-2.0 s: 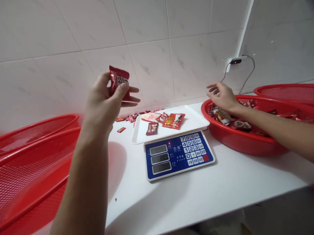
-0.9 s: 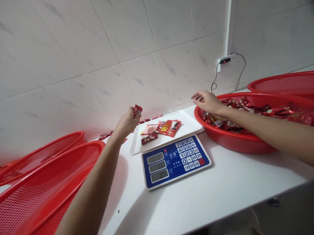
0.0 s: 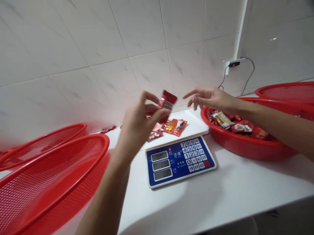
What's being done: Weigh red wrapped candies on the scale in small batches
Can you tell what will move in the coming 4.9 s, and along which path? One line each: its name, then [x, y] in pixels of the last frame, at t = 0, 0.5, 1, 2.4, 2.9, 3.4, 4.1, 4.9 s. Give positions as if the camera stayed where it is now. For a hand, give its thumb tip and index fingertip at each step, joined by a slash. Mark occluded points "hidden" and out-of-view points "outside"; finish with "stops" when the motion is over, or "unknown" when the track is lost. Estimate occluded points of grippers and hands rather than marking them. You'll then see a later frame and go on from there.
red wrapped candy with white label: [167, 104] [229, 90] [236, 95] hidden hidden hidden hidden hidden
bunch of red and yellow snack packets: [169, 127] [169, 127] [174, 123] [170, 127] [169, 122] [159, 108] [176, 110] [175, 117]
left hand: [169, 110]/[160, 104] [174, 121]/[165, 110] [181, 126]/[172, 119] [172, 123]/[163, 117] [177, 129]/[173, 115] [166, 109]/[165, 108] [178, 114]/[178, 106] [176, 118]/[174, 111]
right hand: [187, 102]/[185, 102] [232, 81]/[233, 84] [230, 92]/[231, 94] [186, 127]/[177, 111] [181, 128]/[168, 123] [210, 115]/[202, 114] [228, 127]/[218, 113] [185, 99]/[186, 99]

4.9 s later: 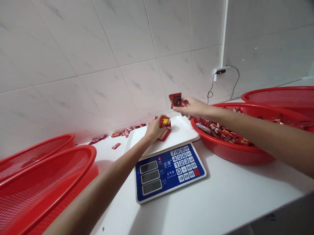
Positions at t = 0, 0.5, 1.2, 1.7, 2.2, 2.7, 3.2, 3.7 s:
bunch of red and yellow snack packets: [164, 127] [140, 143] [33, 214] stops
small handful of red wrapped candies: [179, 101] [168, 134] stops
red wrapped candy with round label: hidden hidden [214, 116] [148, 147] stops
dark red printed candy packet: hidden hidden hidden [170, 109] [187, 99] [184, 133] stops
right hand: [173, 110]/[175, 109] [179, 123]/[174, 110] [213, 121]/[217, 119] [169, 111]/[169, 110] [185, 102]/[185, 96] [177, 119]/[172, 109] [213, 129]/[211, 128] [178, 115]/[178, 112]

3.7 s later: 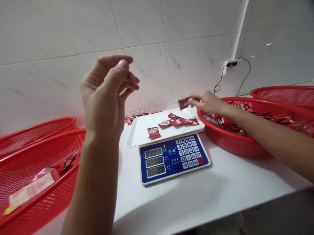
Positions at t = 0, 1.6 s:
left hand: [125, 65]/[132, 62] [183, 105]/[177, 109]
right hand: [186, 103]/[185, 100] [191, 121]/[188, 116]

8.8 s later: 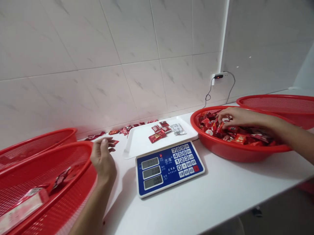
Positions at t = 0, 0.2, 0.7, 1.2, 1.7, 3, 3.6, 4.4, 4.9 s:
left hand: [106, 140]/[109, 141] [105, 140]/[107, 141] [110, 141]/[114, 140] [112, 142]/[115, 142] [114, 141]/[117, 142] [162, 137]/[161, 133] [161, 125]/[158, 125] unknown
right hand: [222, 126]/[220, 125] [201, 114]/[199, 113] [198, 115]/[192, 117] [199, 104]/[191, 101] [194, 110]/[186, 109] [181, 119]/[175, 121] [178, 128]/[173, 128] stops

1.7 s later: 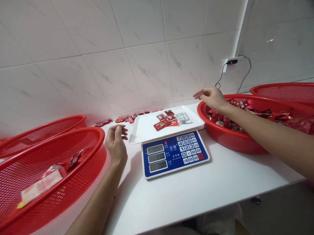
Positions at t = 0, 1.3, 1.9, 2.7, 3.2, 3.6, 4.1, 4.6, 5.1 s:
bunch of red wrapped candies: [166, 121] [169, 119] [168, 116] [169, 117] [170, 118] [168, 112] [171, 121] [158, 108] [169, 115]
left hand: [120, 127]/[123, 128] [168, 125]/[166, 121] [166, 113]/[163, 113] unknown
right hand: [201, 98]/[193, 97] [188, 108]/[181, 109] [184, 117]/[179, 117] [184, 119]/[178, 118] stops

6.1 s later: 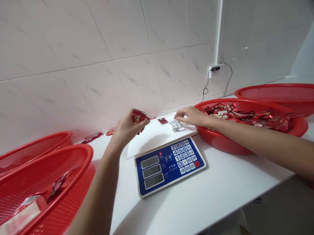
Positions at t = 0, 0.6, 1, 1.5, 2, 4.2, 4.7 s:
silver candy packet: [177, 126] [177, 126] [177, 126] [177, 126] [164, 115] hidden hidden
bunch of red wrapped candies: [139, 119] [115, 109] [132, 108] [147, 115] [153, 120] hidden hidden
small dark red square candy: [162, 121] [159, 121] [161, 112] hidden hidden hidden hidden
red candy packet with white print: hidden hidden hidden hidden hidden [209, 119] [213, 109]
left hand: [149, 120]/[143, 117] [131, 113]/[126, 106] [146, 114]/[138, 110] [156, 121]/[149, 113] [164, 128]/[156, 105] unknown
right hand: [176, 119]/[174, 120] [159, 126]/[155, 125] [164, 114]/[159, 112] [164, 118]/[168, 115] [164, 118]/[163, 116] [215, 124]/[208, 118] [212, 114]/[210, 113]

